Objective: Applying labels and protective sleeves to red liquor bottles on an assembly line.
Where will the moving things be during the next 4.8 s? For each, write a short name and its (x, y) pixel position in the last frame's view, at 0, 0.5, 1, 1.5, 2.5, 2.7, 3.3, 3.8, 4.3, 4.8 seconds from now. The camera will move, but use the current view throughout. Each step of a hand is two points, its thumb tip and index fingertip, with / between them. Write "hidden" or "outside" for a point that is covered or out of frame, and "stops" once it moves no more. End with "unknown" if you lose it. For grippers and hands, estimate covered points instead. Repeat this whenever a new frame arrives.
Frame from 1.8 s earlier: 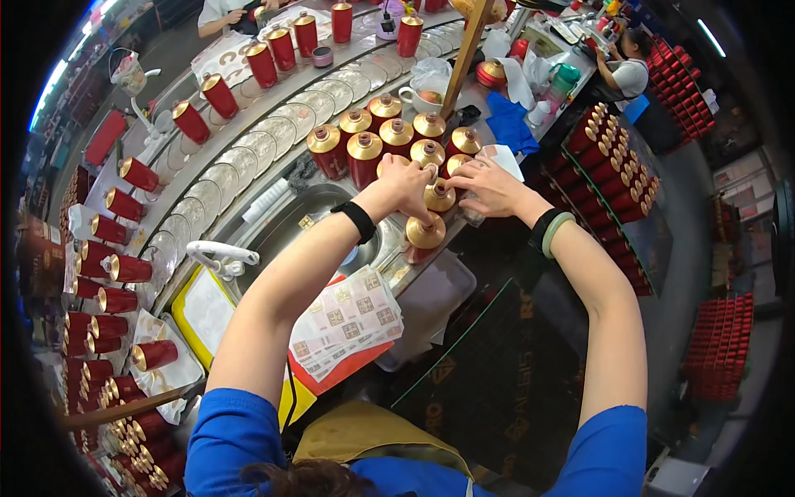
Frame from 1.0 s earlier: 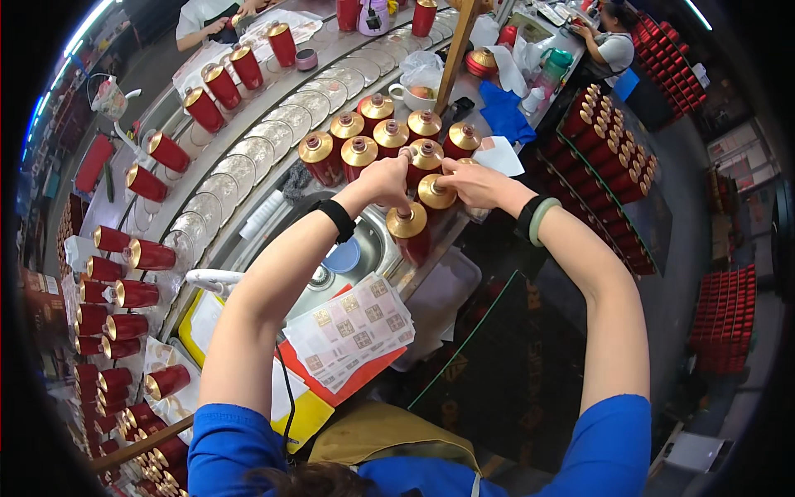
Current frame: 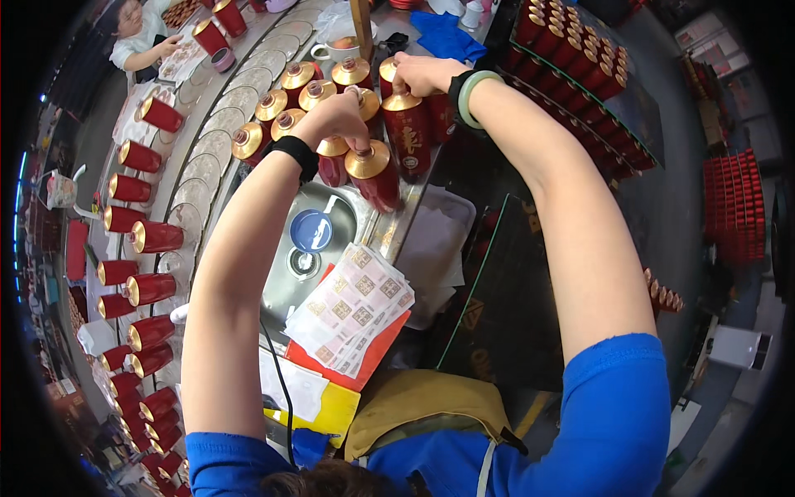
bunch of red bottles with gold tops: (358, 152) (370, 144) (511, 312) (630, 374) (648, 315) (651, 317) (642, 315) (640, 309) (645, 314) hidden
bunch of red bottles with gold tops: (414, 118) (542, 203) (614, 385) (651, 383) (667, 332) (671, 332) (672, 318) (674, 326) stops
left hand: (360, 148)/(349, 106) (372, 143)/(366, 92) (533, 348)/(534, 283) (641, 392)/(648, 363) (660, 330)/(666, 312) (663, 328)/(669, 315) (656, 326)/(655, 323) (658, 313)/(659, 311) (656, 324)/(658, 322) (496, 311)/(470, 294)
right hand: (411, 93)/(400, 92) (566, 206)/(560, 206) (625, 394)/(623, 390) (654, 387)/(653, 385) (672, 334)/(670, 332) (676, 334)/(676, 332) (678, 319)/(676, 316) (671, 320)/(671, 313) (662, 324)/(663, 319) (656, 322)/(659, 314)

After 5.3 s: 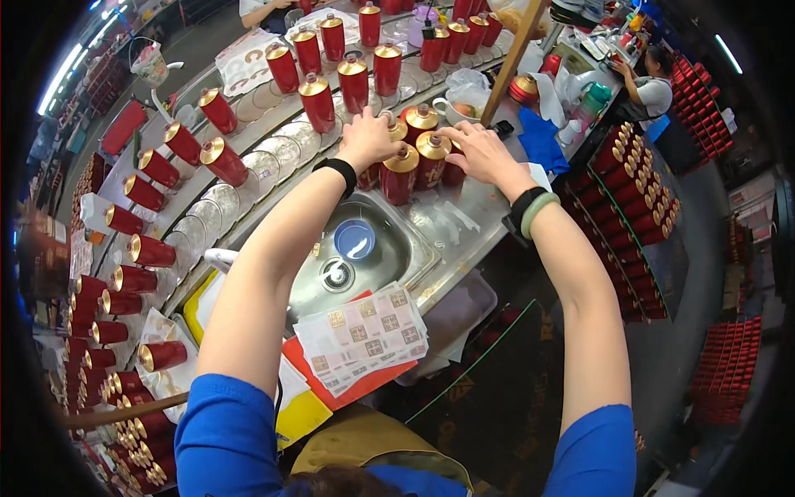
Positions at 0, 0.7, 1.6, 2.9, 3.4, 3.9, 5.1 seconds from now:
bunch of red bottles with gold tops: (380, 162) (383, 149) (387, 145) (588, 480) (594, 464) (597, 467) (598, 460)
bunch of red bottles with gold tops: (437, 152) (435, 137) (453, 167) (588, 494) (591, 475) (603, 475) (623, 473)
left hand: (401, 147)/(385, 120) (397, 139)/(390, 112) (400, 142)/(391, 131) (584, 489)/(590, 479) (590, 473)/(595, 465) (593, 474)/(596, 469) (594, 456)/(598, 450)
right hand: (448, 157)/(439, 133) (445, 135)/(432, 132) (462, 163)/(457, 162) outside/(598, 495) (599, 476)/(599, 473) (610, 480)/(611, 477) (599, 466)/(605, 458)

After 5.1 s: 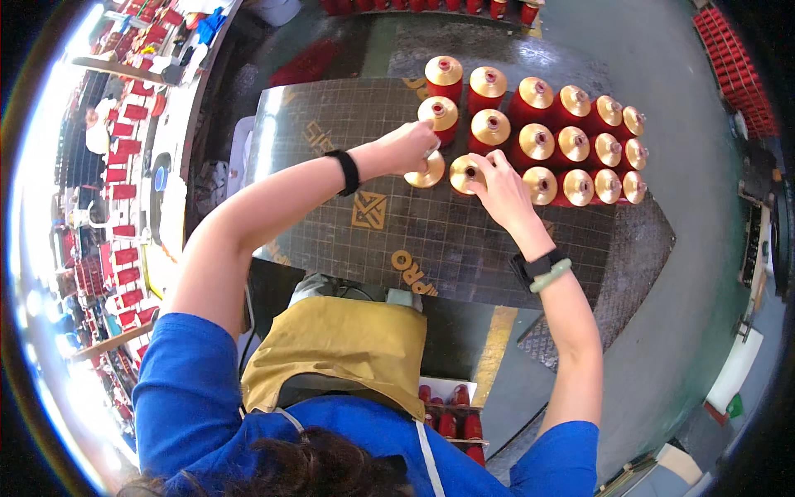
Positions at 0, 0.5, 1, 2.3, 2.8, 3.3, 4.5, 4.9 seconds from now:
bunch of red bottles with gold tops: (447, 173) (479, 163) stops
bunch of red bottles with gold tops: hidden hidden hidden (230, 401) (230, 401) (229, 400) (217, 389) (193, 354)
bunch of red bottles with gold tops: hidden hidden hidden (208, 380) (208, 380) (207, 381) (183, 363) (182, 319)
left hand: (423, 170)/(422, 154) (369, 115)/(363, 105) (112, 185)/(121, 164) (201, 416)/(203, 421) (208, 417)/(207, 418) (207, 416)/(208, 415) (194, 407)/(194, 408) (163, 374)/(160, 367)
right hand: (473, 184)/(475, 161) (490, 159)/(491, 145) (409, 185)/(408, 156) (174, 398)/(171, 402) (193, 398)/(195, 404) (191, 400)/(196, 404) (160, 386)/(162, 389) (148, 344)/(147, 343)

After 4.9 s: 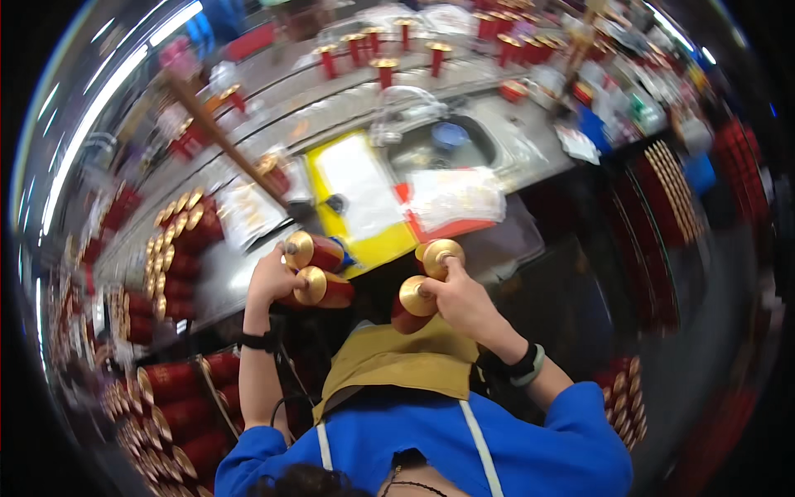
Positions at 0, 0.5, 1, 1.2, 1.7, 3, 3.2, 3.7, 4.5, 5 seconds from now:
bunch of red bottles with gold tops: (311, 271) (515, 270) (553, 385) (559, 405) (575, 414) (571, 410) (572, 401) (574, 401) hidden hidden
bunch of red bottles with gold tops: (430, 287) (539, 366) (567, 443) (574, 446) (578, 442) (598, 447) (597, 446) (597, 446) hidden hidden
left hand: (304, 284)/(287, 254) (542, 292)/(561, 270) (582, 409)/(595, 395) (586, 430)/(597, 418) (598, 436)/(604, 430) (601, 430)/(601, 429) (602, 416)/(604, 414) (600, 405)/(600, 403) (403, 321)/(397, 309) (195, 293)/(184, 299)
right hand: (437, 299)/(424, 286) (570, 385)/(571, 373) (592, 460)/(595, 451) (595, 460)/(597, 453) (600, 453)/(600, 448) (617, 456)/(617, 452) (611, 439)/(614, 434) (599, 423)/(602, 420) (559, 384)/(564, 371) (467, 330)/(461, 316)

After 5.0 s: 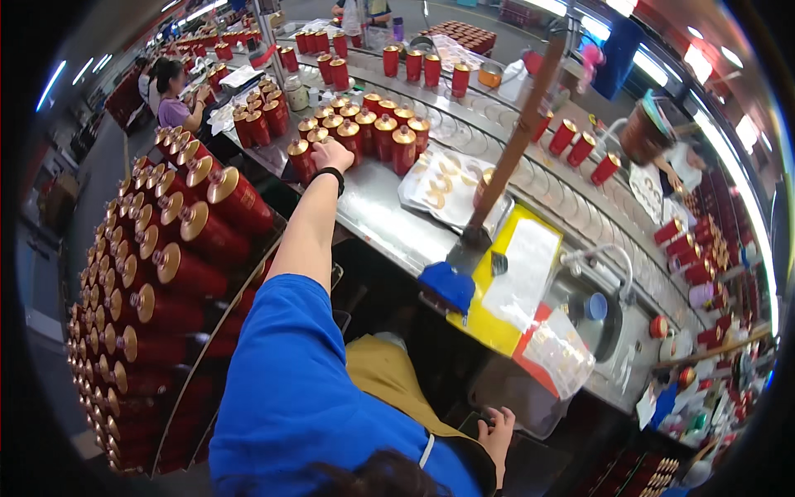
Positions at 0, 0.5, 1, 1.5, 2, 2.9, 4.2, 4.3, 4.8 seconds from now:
bunch of red bottles with gold tops: (313, 155) (313, 155) (313, 155) (316, 154) (316, 156) (322, 155) (509, 346) (518, 369) (460, 485)
bunch of red bottles with gold tops: (385, 140) (385, 140) (385, 140) (395, 135) (372, 139) (377, 171) (472, 455) (462, 467) outside
left hand: (344, 156)/(328, 146) (314, 117)/(303, 116) (317, 115)/(305, 108) (320, 120)/(308, 112) (317, 123)/(300, 112) (324, 132)/(315, 131) (525, 365)/(551, 344) (530, 388)/(557, 370) outside
right hand: (481, 424)/(490, 411) (400, 166)/(398, 153) (384, 116)/(385, 99) (387, 115)/(389, 106) (365, 112)/(355, 111) (376, 148)/(364, 144) (472, 475)/(477, 468) (465, 490)/(470, 483) outside

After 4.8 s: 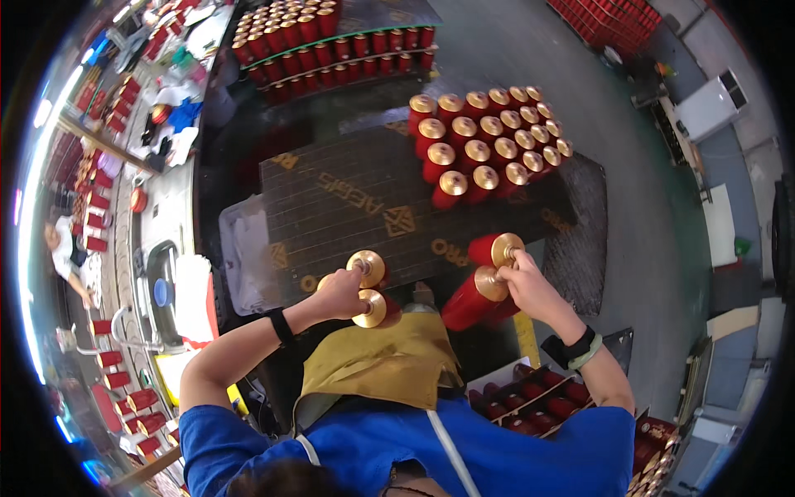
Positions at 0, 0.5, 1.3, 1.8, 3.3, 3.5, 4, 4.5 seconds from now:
bunch of red bottles with gold tops: (361, 291) (505, 206) (530, 184) (522, 189) (496, 184) (518, 197) hidden hidden
bunch of red bottles with gold tops: (487, 281) (553, 201) (571, 180) (574, 161) (575, 162) (575, 162) hidden hidden
left hand: (368, 307)/(357, 275) (507, 220)/(507, 198) (529, 199)/(527, 178) (524, 205)/(523, 200) (483, 187)/(479, 187) (448, 234)/(443, 228) (286, 408)/(284, 409) outside
right hand: (509, 281)/(499, 275) (561, 206)/(551, 202) (580, 186)/(575, 184) (579, 165)/(575, 164) (513, 190)/(508, 182) (517, 207)/(512, 193) (341, 334)/(326, 325) (255, 433)/(246, 437)

